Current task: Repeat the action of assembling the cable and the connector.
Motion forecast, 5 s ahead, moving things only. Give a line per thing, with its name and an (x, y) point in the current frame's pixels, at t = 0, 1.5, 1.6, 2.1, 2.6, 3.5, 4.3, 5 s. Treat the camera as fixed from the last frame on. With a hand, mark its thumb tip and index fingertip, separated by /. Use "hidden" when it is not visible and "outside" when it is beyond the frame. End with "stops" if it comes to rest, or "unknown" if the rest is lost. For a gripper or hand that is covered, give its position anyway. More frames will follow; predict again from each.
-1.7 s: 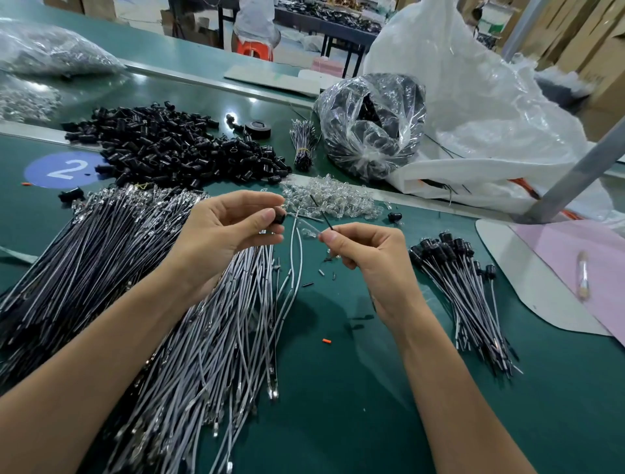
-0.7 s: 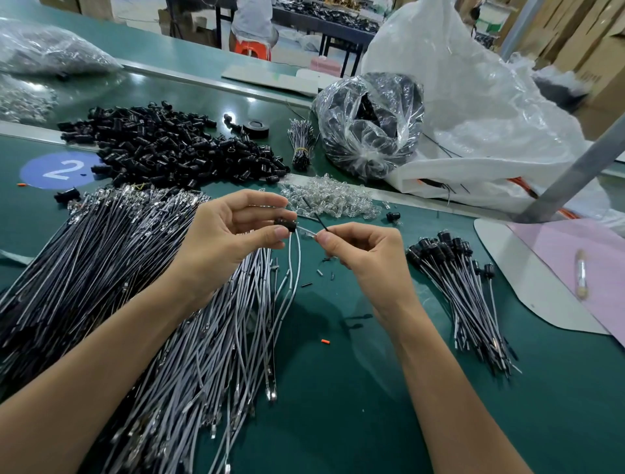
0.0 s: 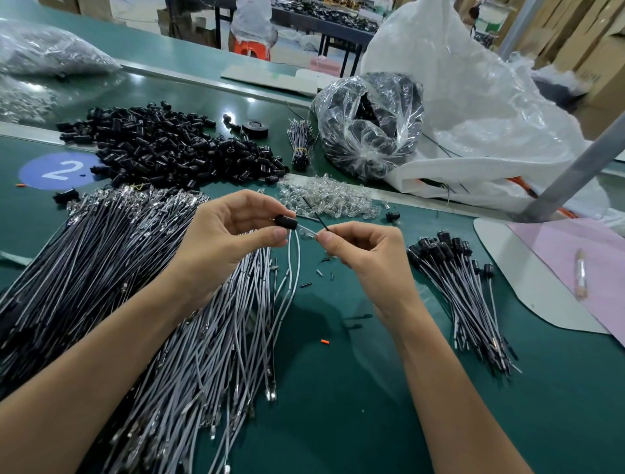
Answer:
black plastic connector socket: (285, 222) (291, 228) (291, 229) (296, 242) (292, 233) (287, 222) (278, 216) (290, 225)
black and grey wire pair: (324, 230) (321, 231) (322, 231) (314, 236) (317, 229) (316, 223) (310, 235) (306, 233)
left hand: (288, 237)/(286, 213) (289, 236)/(289, 220) (289, 239)/(291, 221) (297, 252)/(297, 233) (294, 247)/(292, 225) (274, 222)/(280, 214) (264, 218)/(266, 205) (277, 225)/(282, 214)
right hand: (316, 235)/(317, 236) (313, 236)/(315, 239) (314, 237)/(316, 239) (308, 242)/(309, 244) (309, 236)/(313, 235) (317, 228)/(318, 223) (316, 241)/(320, 241) (312, 238)/(315, 241)

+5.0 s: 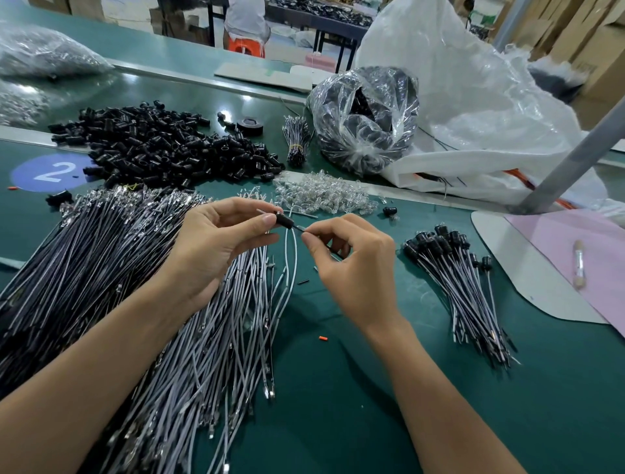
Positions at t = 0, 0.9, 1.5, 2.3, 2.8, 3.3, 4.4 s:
black plastic connector socket: (284, 221) (292, 229) (295, 237) (294, 231) (296, 235) (329, 211) (286, 214)
black and grey wire pair: (302, 230) (305, 238) (308, 242) (304, 234) (278, 223) (272, 195) (311, 277)
left hand: (272, 222)/(276, 210) (279, 232)/(288, 220) (286, 241)/(291, 228) (284, 237)/(293, 224) (284, 228)/(292, 224) (222, 182)/(228, 183) (289, 222)/(305, 214)
right hand: (308, 234)/(310, 237) (296, 244)/(305, 222) (306, 241)/(306, 230) (310, 233)/(310, 236) (296, 239)/(299, 225) (330, 218)/(333, 214) (283, 241)/(294, 214)

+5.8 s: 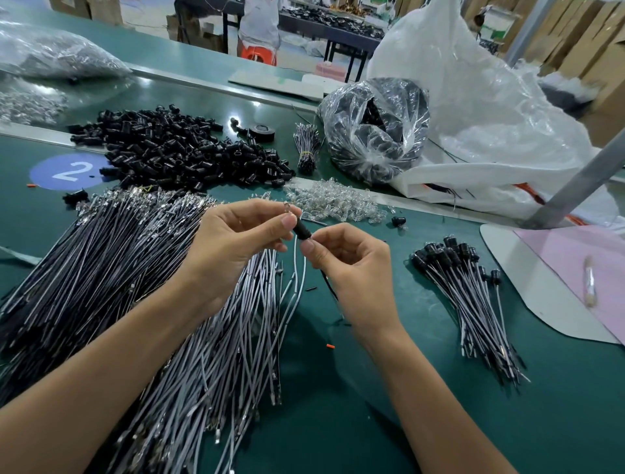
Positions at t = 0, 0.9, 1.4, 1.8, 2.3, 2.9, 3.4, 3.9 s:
black and grey wire pair: (325, 278) (316, 281) (314, 281) (312, 285) (311, 285) (315, 282) (318, 279) (313, 260)
left hand: (295, 222)/(303, 214) (287, 213)/(293, 206) (291, 216)/(297, 208) (292, 220)/(300, 210) (296, 219)/(300, 212) (295, 217)/(301, 212) (296, 225)/(298, 215) (305, 232)/(302, 218)
right hand: (297, 244)/(306, 247) (300, 243)/(304, 249) (301, 243)/(302, 249) (300, 245)/(300, 249) (296, 245)/(293, 238) (300, 243)/(296, 239) stops

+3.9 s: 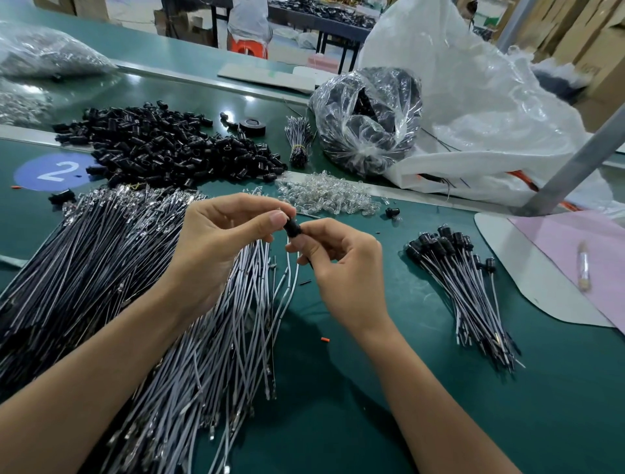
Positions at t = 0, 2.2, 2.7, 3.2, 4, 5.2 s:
black plastic connector socket: (291, 228) hidden hidden (255, 179) (291, 230) (301, 242)
black and grey wire pair: (305, 253) hidden (300, 254) (287, 244) (268, 242) (281, 244)
small clear plastic insert: hidden hidden hidden hidden (321, 219) (313, 238)

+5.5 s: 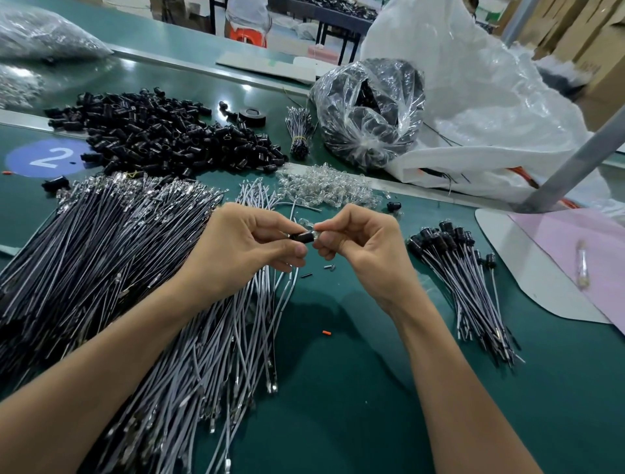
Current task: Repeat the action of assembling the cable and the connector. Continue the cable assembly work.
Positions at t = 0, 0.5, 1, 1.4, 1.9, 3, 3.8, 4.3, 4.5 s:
black plastic connector socket: (303, 237) (303, 233) (305, 237) (303, 239) (305, 236) (549, 178) hidden hidden hidden
black and grey wire pair: (284, 239) (286, 237) (287, 241) (287, 243) (289, 240) (576, 257) hidden hidden hidden
left hand: (304, 250)/(307, 234) (307, 247)/(309, 232) (309, 251)/(309, 237) (307, 252)/(310, 238) (308, 252)/(311, 237) (238, 152)/(268, 160) (242, 214)/(231, 216) (231, 244)/(229, 246) (226, 237)/(228, 245)
right hand: (319, 238)/(318, 233) (313, 232)/(313, 229) (316, 236)/(319, 233) (313, 236)/(315, 237) (312, 238)/(316, 239) (557, 161)/(527, 172) (294, 223)/(293, 232) (300, 229)/(298, 238) (299, 231)/(296, 238)

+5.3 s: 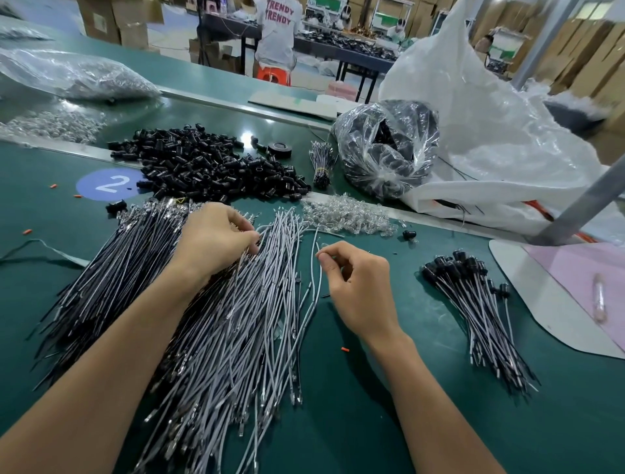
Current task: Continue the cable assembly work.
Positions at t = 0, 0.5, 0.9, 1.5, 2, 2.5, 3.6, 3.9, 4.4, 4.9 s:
single grey wire: (252, 249) (258, 232) (251, 206) hidden hidden hidden hidden hidden hidden hidden
single black wire: hidden hidden hidden hidden hidden hidden (312, 253) (314, 260) (316, 269) (367, 262)
pile of grey wires: (247, 342) (247, 342) (247, 342) (247, 342) (251, 347) (270, 347) stops
left hand: (257, 235)/(257, 238) (276, 235)/(258, 234) (261, 195)/(254, 208) (263, 236)/(264, 225) (225, 289)/(233, 272) (261, 290)/(235, 289) (309, 264)/(309, 269) (320, 249)/(315, 258) (324, 259)/(325, 260) (275, 208)/(278, 206)
right hand: (321, 254)/(319, 262) (321, 253)/(320, 261) (320, 253)/(317, 261) (315, 259)/(312, 266) (243, 315)/(238, 312) (267, 301)/(265, 310) (317, 246)/(313, 249) (324, 243)/(321, 245) (326, 242)/(319, 247) (374, 233)/(369, 231)

